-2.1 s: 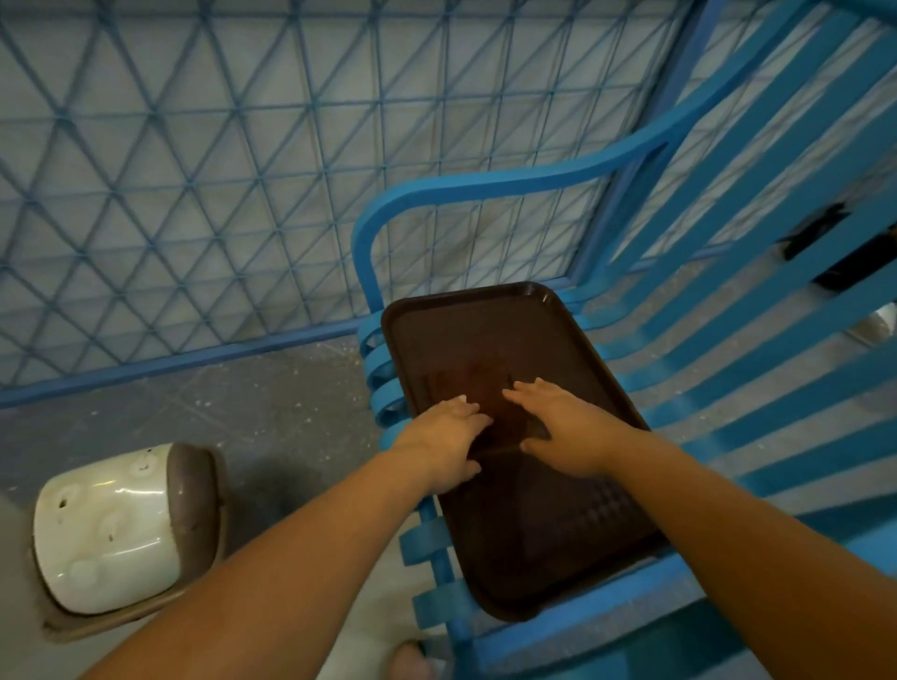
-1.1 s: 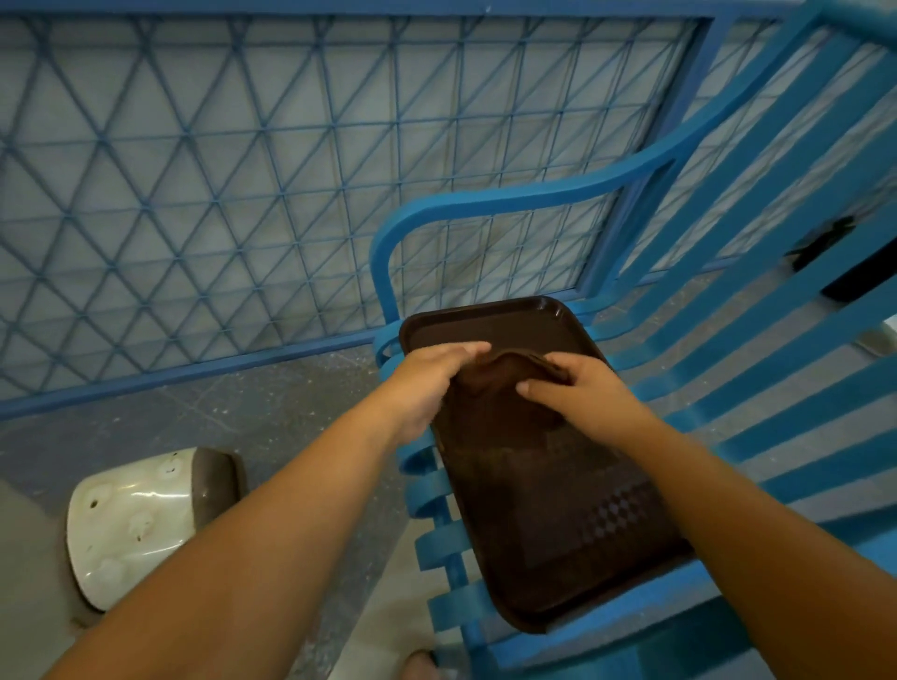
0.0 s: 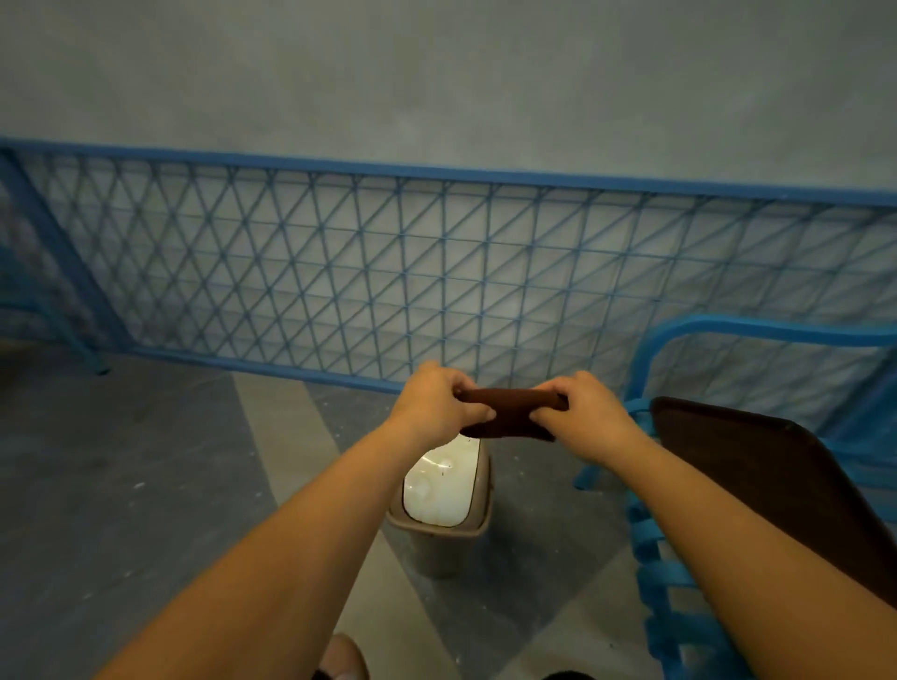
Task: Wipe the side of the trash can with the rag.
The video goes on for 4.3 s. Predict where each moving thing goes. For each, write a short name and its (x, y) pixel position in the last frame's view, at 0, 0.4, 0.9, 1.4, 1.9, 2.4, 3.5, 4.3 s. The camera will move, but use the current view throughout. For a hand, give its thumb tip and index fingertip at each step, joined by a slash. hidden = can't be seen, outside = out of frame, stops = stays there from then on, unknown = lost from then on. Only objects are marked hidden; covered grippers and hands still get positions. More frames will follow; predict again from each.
brown folded rag: (510, 412) (487, 405) (511, 457) (527, 493) (519, 500) (505, 514) (467, 526) (467, 528)
left hand: (492, 409)/(483, 401) (465, 394)/(459, 388) (453, 445)/(453, 451) (465, 529)/(466, 534) (440, 534)/(429, 535) (410, 531)/(394, 523) (416, 530)/(408, 527) (417, 530)/(410, 526)
right hand: (531, 407)/(522, 393) (508, 388)/(509, 384) (519, 457)/(523, 454) (529, 489)/(540, 488) (523, 495)/(539, 496) (512, 502)/(522, 501) (478, 516)/(474, 519) (478, 516)/(476, 524)

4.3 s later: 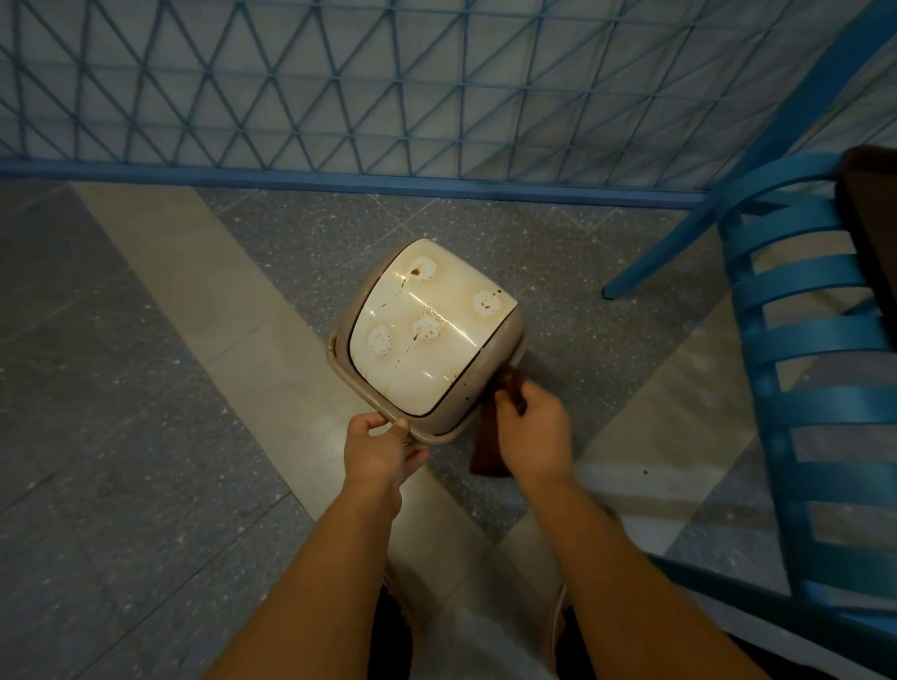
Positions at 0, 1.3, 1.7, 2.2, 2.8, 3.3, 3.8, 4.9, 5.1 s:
brown folded rag: (491, 426) (463, 468) (527, 382) (483, 482) (462, 378) (498, 346) (473, 439) (477, 453) (505, 415)
left hand: (406, 420)/(393, 414) (406, 420)/(392, 415) (401, 417)/(389, 411) (410, 419)/(395, 413) (413, 420)/(397, 414) (406, 420)/(394, 415) (410, 415)/(395, 412) (489, 360)/(512, 311) (488, 358)/(512, 311)
right hand: (501, 392)/(498, 402) (462, 426)/(476, 422) (525, 344)/(540, 344) (476, 432)/(487, 428) (467, 404)/(460, 365) (507, 378)/(504, 335) (492, 461)/(466, 432) (484, 401)/(495, 410) (515, 370)/(526, 373)

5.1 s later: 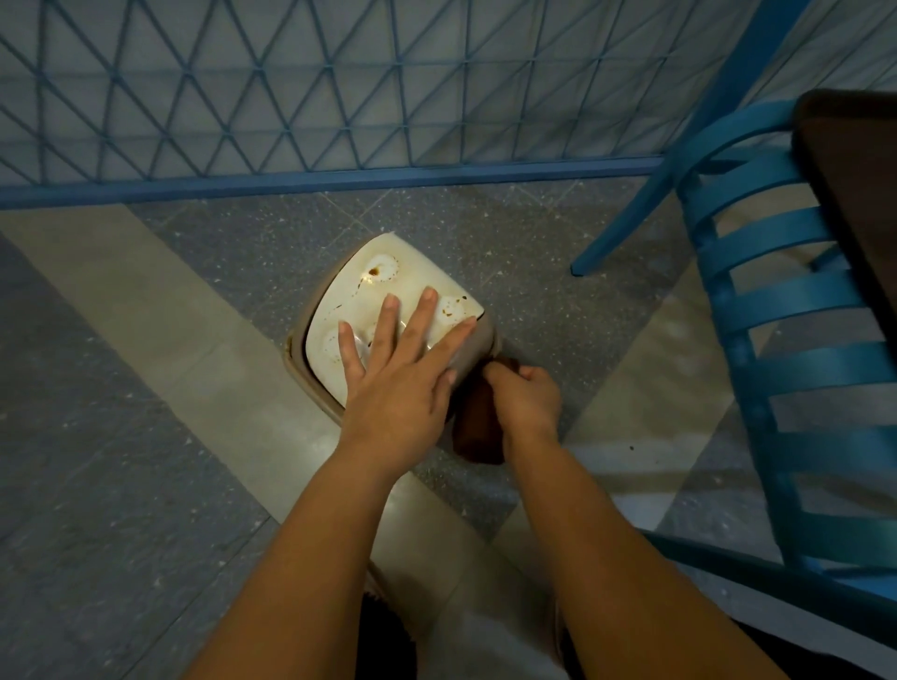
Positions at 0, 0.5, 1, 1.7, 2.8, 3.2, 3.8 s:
brown folded rag: (478, 415) (458, 490) (474, 421) (507, 366) (485, 443) (457, 430) (502, 395)
small beige trash can with cream swing lid: (394, 336) (392, 338) (389, 342) (395, 330) (391, 320) (392, 317) (371, 315)
left hand: (449, 361)/(469, 307) (450, 360)/(469, 303) (434, 389)/(446, 300) (448, 376)/(457, 282) (438, 360)/(447, 286) (438, 361)/(447, 286) (432, 370)/(402, 276)
right hand: (484, 367)/(496, 368) (450, 432)/(460, 437) (476, 383)/(483, 375) (518, 322)/(520, 327) (491, 401)/(490, 406) (457, 385)/(456, 383) (508, 360)/(518, 347)

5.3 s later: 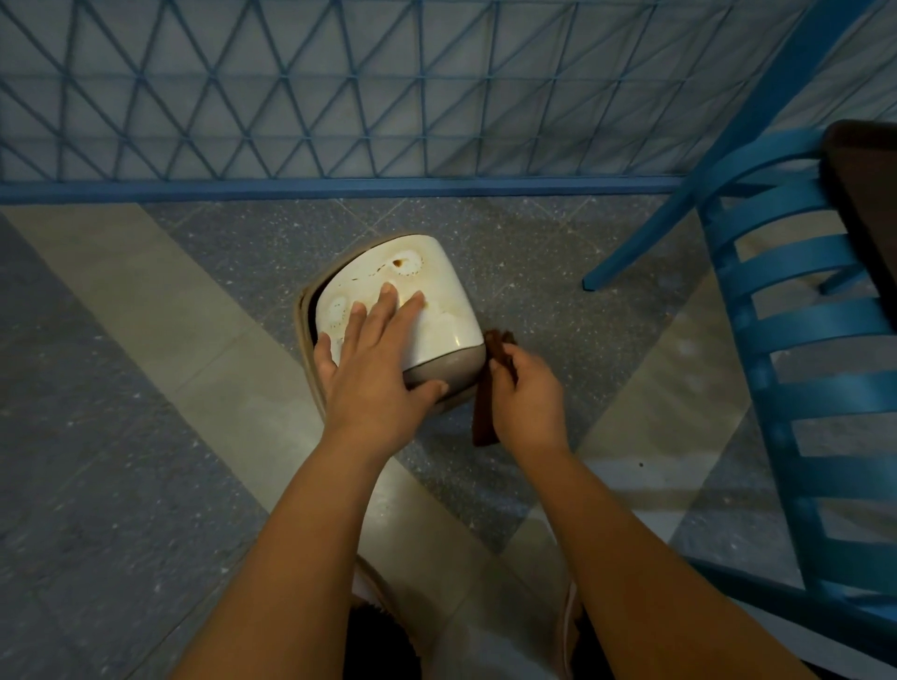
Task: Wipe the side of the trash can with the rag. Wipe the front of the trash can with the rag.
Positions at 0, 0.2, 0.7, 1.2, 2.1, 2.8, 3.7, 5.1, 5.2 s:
brown folded rag: (486, 393) (495, 412) (511, 410) (470, 447) (440, 462) (400, 423) (396, 432) (471, 444) (450, 443)
left hand: (446, 377)/(418, 285) (440, 385)/(419, 290) (457, 367)/(419, 283) (453, 373)/(423, 286) (413, 453)/(412, 450) (369, 401)/(375, 399) (359, 410)/(363, 405) (371, 411)/(365, 406) (396, 415)/(383, 404)
right hand: (499, 359)/(496, 343) (500, 396)/(489, 373) (516, 368)/(516, 365) (475, 405)/(472, 405) (451, 453)/(451, 438) (418, 410)/(442, 401) (398, 414)/(431, 401) (469, 432)/(484, 419) (452, 432)/(470, 417)

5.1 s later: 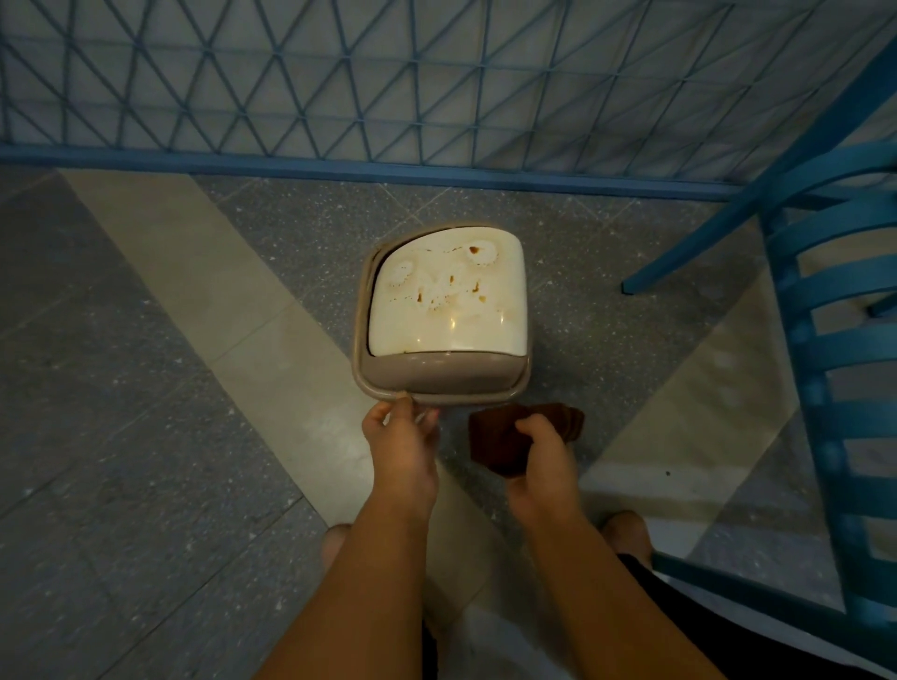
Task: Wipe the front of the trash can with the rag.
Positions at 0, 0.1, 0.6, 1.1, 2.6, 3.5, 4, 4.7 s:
brown folded rag: (510, 435) (491, 432) (487, 419) (525, 394) (537, 367) (571, 370) (507, 403) (511, 403)
left hand: (416, 394)/(408, 388) (440, 400)/(426, 388) (440, 405)/(424, 394) (420, 395)/(407, 386) (446, 407)/(433, 393) (440, 407)/(428, 398) (465, 426)/(435, 403) (425, 411)/(407, 403)
right hand: (511, 422)/(523, 412) (495, 421)/(510, 408) (493, 402)/(513, 393) (514, 372)/(529, 375) (518, 371)/(544, 355) (563, 356)/(591, 364) (504, 392)/(518, 383) (514, 383)/(531, 386)

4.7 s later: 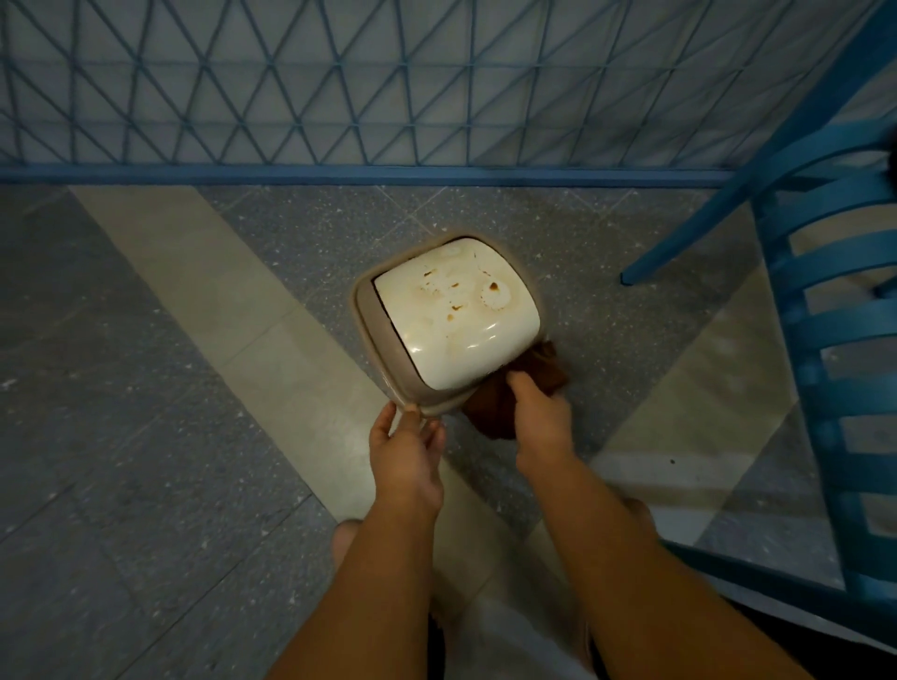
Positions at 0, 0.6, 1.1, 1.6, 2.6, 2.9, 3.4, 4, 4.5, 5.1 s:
brown folded rag: (507, 394) (478, 410) (490, 405) (537, 385) (514, 413) (532, 370) (531, 370) (503, 413) (513, 391) (538, 355)
left hand: (423, 404)/(406, 397) (450, 412)/(439, 402) (444, 405)/(433, 394) (437, 407)/(422, 394) (476, 401)/(450, 388) (474, 405)/(443, 391) (469, 408)/(440, 393) (472, 416)/(457, 408) (473, 415)/(454, 402) (482, 408)/(459, 400)
right hand: (509, 374)/(528, 377) (461, 401)/(484, 390) (483, 391)/(509, 384) (524, 365)/(550, 366) (509, 398)/(522, 381) (528, 356)/(534, 350) (527, 357)/(529, 353) (494, 401)/(500, 396) (502, 382)/(509, 374) (535, 342)/(549, 343)

